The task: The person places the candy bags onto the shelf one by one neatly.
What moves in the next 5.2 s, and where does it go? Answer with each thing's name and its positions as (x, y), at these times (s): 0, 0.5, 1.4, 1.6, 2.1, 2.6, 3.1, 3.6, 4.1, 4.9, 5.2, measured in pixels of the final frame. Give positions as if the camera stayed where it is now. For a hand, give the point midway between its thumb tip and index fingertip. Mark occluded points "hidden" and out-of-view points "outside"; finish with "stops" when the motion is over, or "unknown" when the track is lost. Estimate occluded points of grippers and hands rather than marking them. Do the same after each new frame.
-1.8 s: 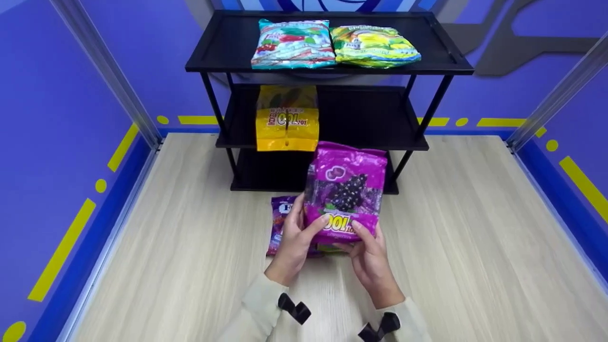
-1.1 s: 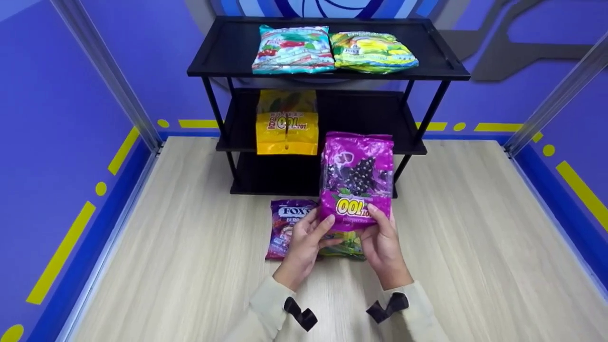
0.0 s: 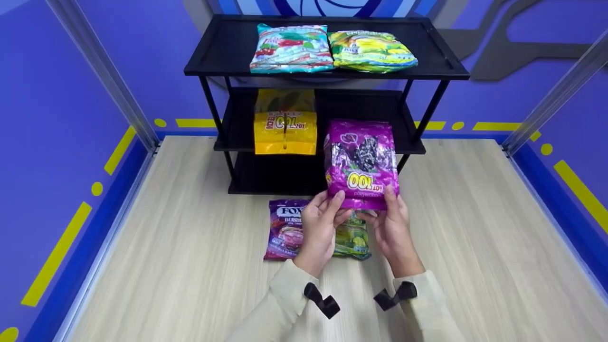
magenta Lot 100 candy bag: (362, 163) (362, 158) (360, 149) (359, 146) (358, 145) (359, 142) (358, 138) (357, 132) (357, 128) stops
left hand: (344, 195) (343, 185) (331, 191) (342, 188) (353, 184) (356, 179) (356, 173) (352, 167) (356, 164) stops
right hand: (385, 186) (382, 201) (383, 183) (382, 180) (383, 182) (386, 189) (381, 176) (377, 170) (379, 164) stops

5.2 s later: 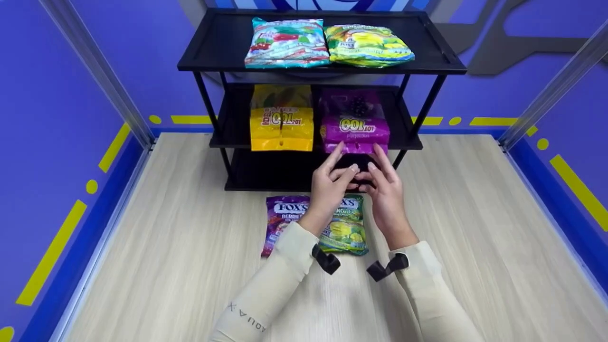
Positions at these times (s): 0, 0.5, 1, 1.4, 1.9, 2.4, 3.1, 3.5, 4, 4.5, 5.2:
green Fox's candy bag: (343, 225) (343, 225) (343, 225) (343, 225) (343, 225) (339, 224) (340, 219) (347, 206) (346, 200) stops
left hand: (352, 157) (349, 164) (341, 176) (336, 187) (331, 198) (330, 202) (330, 205) (328, 206) (330, 207) (329, 200) (328, 207)
right hand: (376, 158) (378, 171) (374, 187) (370, 196) (372, 207) (370, 212) (365, 216) (372, 207) (372, 200) (369, 209) (368, 212)

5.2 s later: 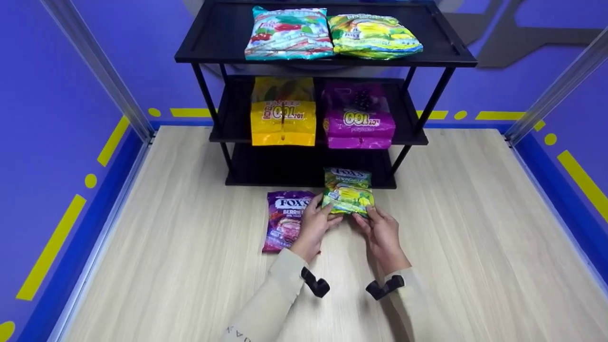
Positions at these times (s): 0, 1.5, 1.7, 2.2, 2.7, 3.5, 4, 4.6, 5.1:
green Fox's candy bag: (348, 192) (346, 178) (345, 175) (344, 170) stops
left hand: (330, 202) (332, 205) (332, 202) (332, 197) (332, 195) (326, 203) (311, 224) (307, 219) (298, 205)
right hand: (371, 208) (374, 205) (373, 202) (371, 198) (370, 195) (376, 200) (363, 202) (331, 215) (316, 221)

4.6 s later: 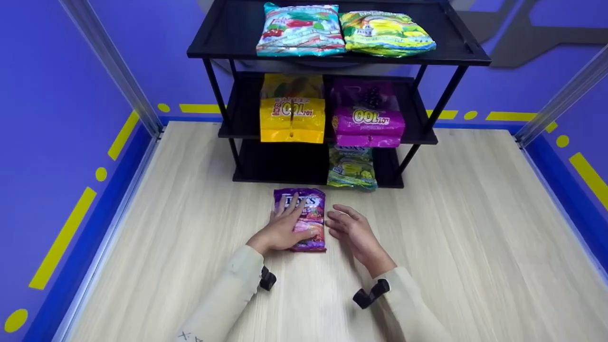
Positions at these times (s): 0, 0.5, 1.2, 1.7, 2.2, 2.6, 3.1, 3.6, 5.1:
purple Fox's berries candy bag: (299, 219) (300, 218) (302, 216) (307, 203) (308, 196) (300, 193) (295, 189) stops
left hand: (313, 216) (304, 203) (294, 200) (290, 212) (292, 213) (289, 207) (285, 200) (281, 203) (277, 215)
right hand: (337, 213) (322, 218) (322, 219) (330, 208) (334, 202) (331, 209) (326, 217) (324, 217) (322, 215)

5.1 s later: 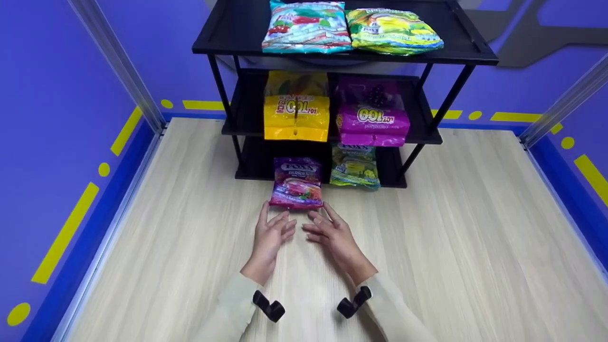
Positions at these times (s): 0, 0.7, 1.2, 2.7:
purple Fox's berries candy bag: (297, 183) (298, 177) (297, 171) (297, 162)
left hand: (279, 213) (280, 207) (280, 199) (280, 186)
right hand: (324, 213) (323, 205) (321, 198) (319, 186)

